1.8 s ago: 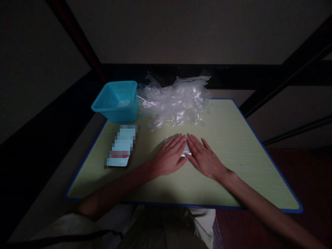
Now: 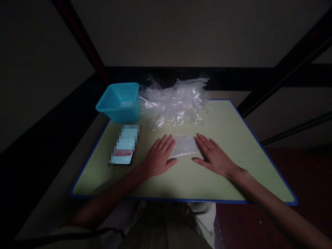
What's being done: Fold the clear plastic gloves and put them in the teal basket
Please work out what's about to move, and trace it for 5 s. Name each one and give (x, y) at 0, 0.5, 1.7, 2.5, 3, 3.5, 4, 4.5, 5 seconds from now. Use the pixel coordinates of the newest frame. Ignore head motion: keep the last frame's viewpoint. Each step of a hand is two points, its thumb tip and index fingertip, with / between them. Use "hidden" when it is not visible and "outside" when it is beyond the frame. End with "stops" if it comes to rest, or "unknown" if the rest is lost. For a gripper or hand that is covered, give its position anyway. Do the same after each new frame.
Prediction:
clear plastic glove: (185, 145) (190, 145) (188, 144) (180, 150) (182, 156) (180, 161) (180, 161) (179, 155) (176, 153)
left hand: (176, 160)/(175, 142) (196, 164)/(191, 142) (197, 165)/(190, 143) (180, 166)/(183, 160) (177, 171)/(183, 166) (174, 175)/(178, 171) (173, 173)/(176, 172) (171, 160)/(167, 171) (171, 155)/(168, 155)
right hand: (193, 160)/(194, 137) (196, 156)/(194, 152) (198, 150)/(198, 153) (187, 167)/(187, 169) (196, 162)/(187, 158) (193, 167)/(187, 166) (191, 169)/(188, 169) (189, 157)/(192, 163) (186, 153)/(188, 155)

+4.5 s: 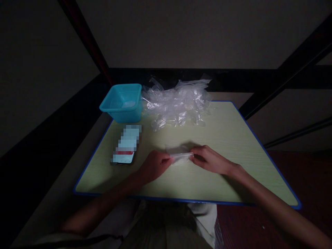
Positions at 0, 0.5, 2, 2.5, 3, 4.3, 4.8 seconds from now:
left hand: (172, 160)/(168, 170) (172, 155)/(169, 155) (185, 174)/(190, 153) (185, 175)/(194, 158) (185, 177)/(193, 158) (181, 182)/(178, 154) unknown
right hand: (190, 157)/(193, 164) (187, 154)/(189, 156) (198, 156)/(195, 157) (198, 157)/(194, 158) (196, 158)/(192, 158) (174, 176)/(174, 149) (178, 165)/(177, 167)

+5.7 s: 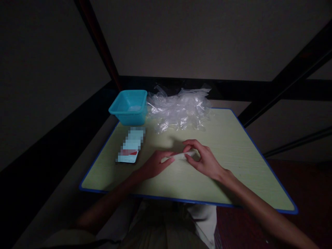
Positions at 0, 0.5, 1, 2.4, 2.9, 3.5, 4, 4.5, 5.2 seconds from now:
clear plastic glove: (179, 156) (185, 154) (180, 146) (198, 146) (202, 150) (220, 147) (225, 132) (185, 139) (180, 139)
teal plastic basket: (130, 107) (130, 107) (130, 107) (130, 107) (127, 101) (152, 113) (165, 126) (179, 141) (177, 140)
left hand: (175, 160)/(176, 161) (182, 154)/(181, 155) (181, 149)/(180, 148) (124, 114)/(123, 115) (125, 108)/(124, 108) (139, 129)/(134, 130) unknown
right hand: (187, 154)/(181, 146) (193, 143)/(190, 135) (183, 154)/(187, 139) (193, 154)/(192, 145) (198, 158)/(197, 149) (214, 152)/(213, 145) (221, 136)/(213, 131) (185, 137)/(173, 136) (180, 140)/(167, 130)

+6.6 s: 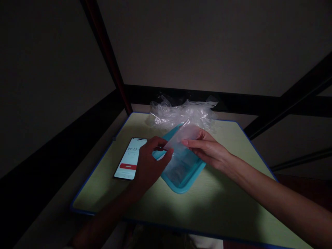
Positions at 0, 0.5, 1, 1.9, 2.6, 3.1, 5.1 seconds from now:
clear plastic glove: (182, 141) (185, 158) (189, 162) (180, 164) (171, 169) (171, 169) hidden
teal plastic basket: (181, 159) (181, 159) (181, 159) (181, 159) (188, 165) (188, 165) hidden
left hand: (171, 148)/(170, 149) (169, 169)/(174, 166) (165, 170)/(165, 165) (162, 164)/(148, 154) stops
right hand: (180, 143)/(183, 133) (184, 136)/(178, 133) (181, 159)/(165, 138) (176, 164)/(170, 156) (176, 173)/(167, 168) (173, 170)/(167, 168) (249, 174)/(241, 172)

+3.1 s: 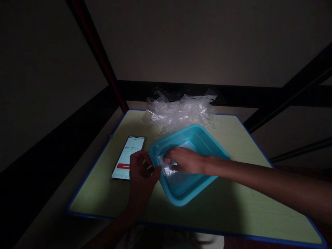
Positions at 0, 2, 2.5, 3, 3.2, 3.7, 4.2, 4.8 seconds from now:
teal plastic basket: (187, 165) hidden (124, 107) (125, 111) stops
clear plastic glove: hidden hidden hidden hidden hidden (200, 100) (224, 82) (184, 164)
right hand: (172, 169)/(166, 167) (254, 172)/(244, 170) (226, 153)/(221, 154) (210, 131)/(206, 134) (212, 122)/(207, 120) (211, 102)/(204, 94) (229, 111)/(244, 68) (206, 201)/(193, 183)

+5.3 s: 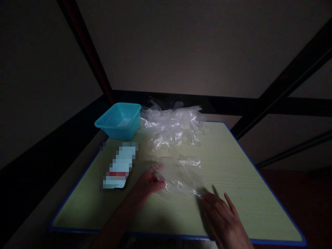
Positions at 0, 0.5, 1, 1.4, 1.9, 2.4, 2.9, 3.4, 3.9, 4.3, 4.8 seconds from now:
clear plastic glove: (175, 176) (179, 178) (179, 182) (179, 179) (176, 185) (173, 180) (179, 184) (179, 186) (182, 187) (190, 195) (201, 192)
left hand: (165, 184)/(162, 166) (166, 205)/(165, 167) (157, 206)/(161, 181) (172, 192)/(164, 190) (147, 184)/(147, 174) (174, 198)/(182, 187) (168, 196)/(175, 189) (157, 195)/(165, 192) (178, 213)/(187, 203) (168, 190)/(175, 192) (153, 196)/(155, 176)
right hand: (210, 215)/(196, 201) (215, 218)/(201, 206) (220, 221)/(206, 210) (219, 218)/(207, 207) (209, 230)/(200, 228) (185, 191)/(175, 180) (185, 194)/(189, 176) (193, 234)/(186, 224) (196, 225)/(191, 234) (235, 215)/(227, 221) (247, 155)/(253, 163)

